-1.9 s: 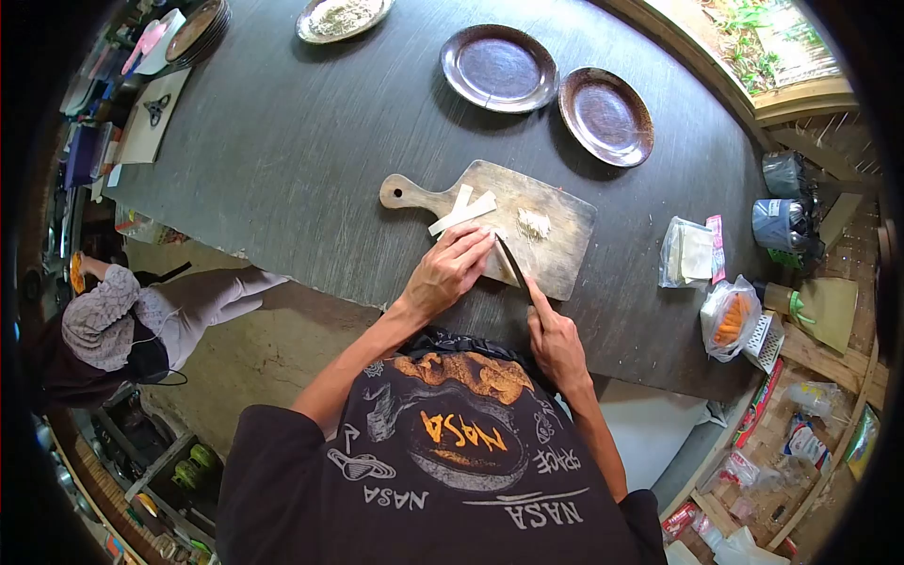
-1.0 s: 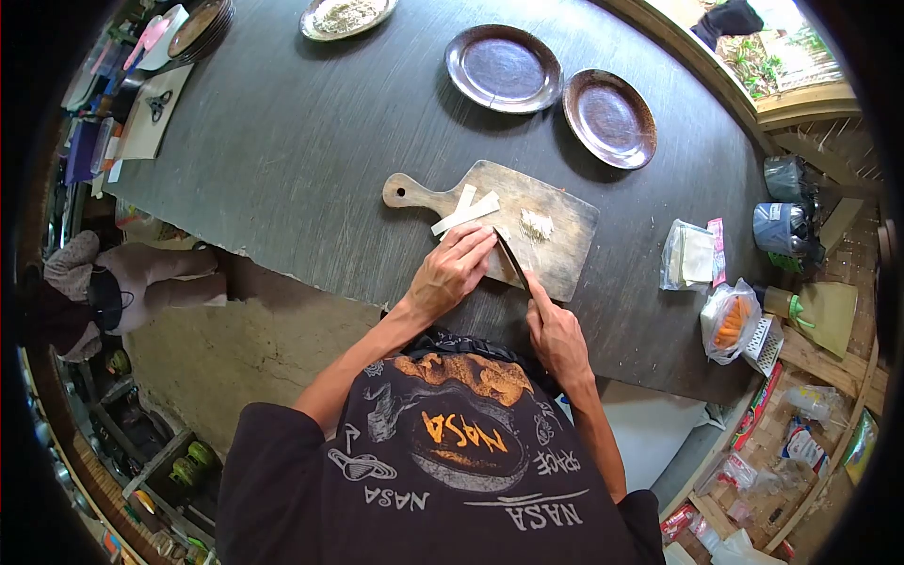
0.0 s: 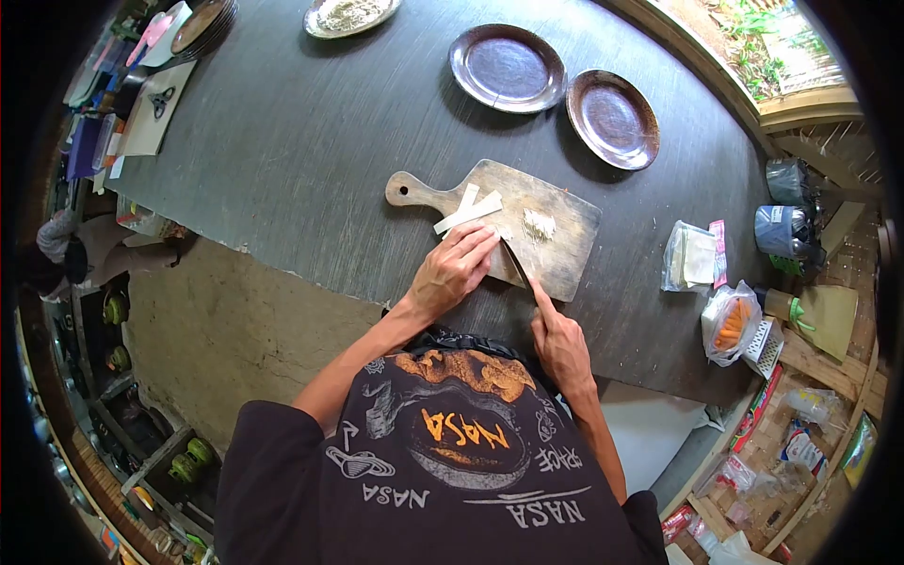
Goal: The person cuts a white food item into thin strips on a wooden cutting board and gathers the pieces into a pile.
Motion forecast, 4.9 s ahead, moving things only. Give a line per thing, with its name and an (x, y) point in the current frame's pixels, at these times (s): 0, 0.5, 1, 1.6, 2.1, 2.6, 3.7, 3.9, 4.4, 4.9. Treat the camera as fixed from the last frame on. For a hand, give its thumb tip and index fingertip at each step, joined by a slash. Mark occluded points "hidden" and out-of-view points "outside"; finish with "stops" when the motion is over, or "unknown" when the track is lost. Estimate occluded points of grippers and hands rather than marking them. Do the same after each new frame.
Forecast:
kitchen knife: (520, 271) (517, 265) (517, 265) (516, 266) (518, 269) (518, 269) (513, 264) (515, 268) (530, 261) (542, 264)
right hand: (536, 314)/(535, 269) (534, 306)/(532, 265) (531, 305)/(530, 263) (531, 304)/(530, 262) (533, 310)/(531, 270) (534, 314)/(533, 271) (530, 304)/(528, 264) (531, 310)/(529, 266) (538, 306)/(540, 265) (547, 302)/(553, 263)

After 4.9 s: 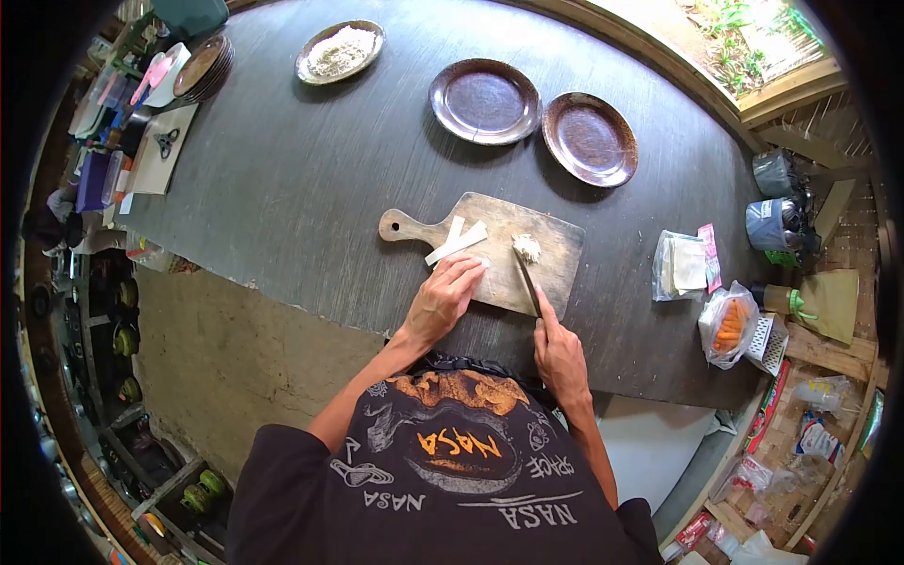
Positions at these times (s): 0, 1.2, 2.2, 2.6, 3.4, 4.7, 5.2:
kitchen knife: (530, 287) (522, 283) (514, 287) (516, 290) (512, 289) stops
right hand: (537, 322)/(540, 284) (532, 320)/(534, 282) (527, 328)/(527, 286) (529, 337)/(530, 294) (525, 328)/(525, 288) stops

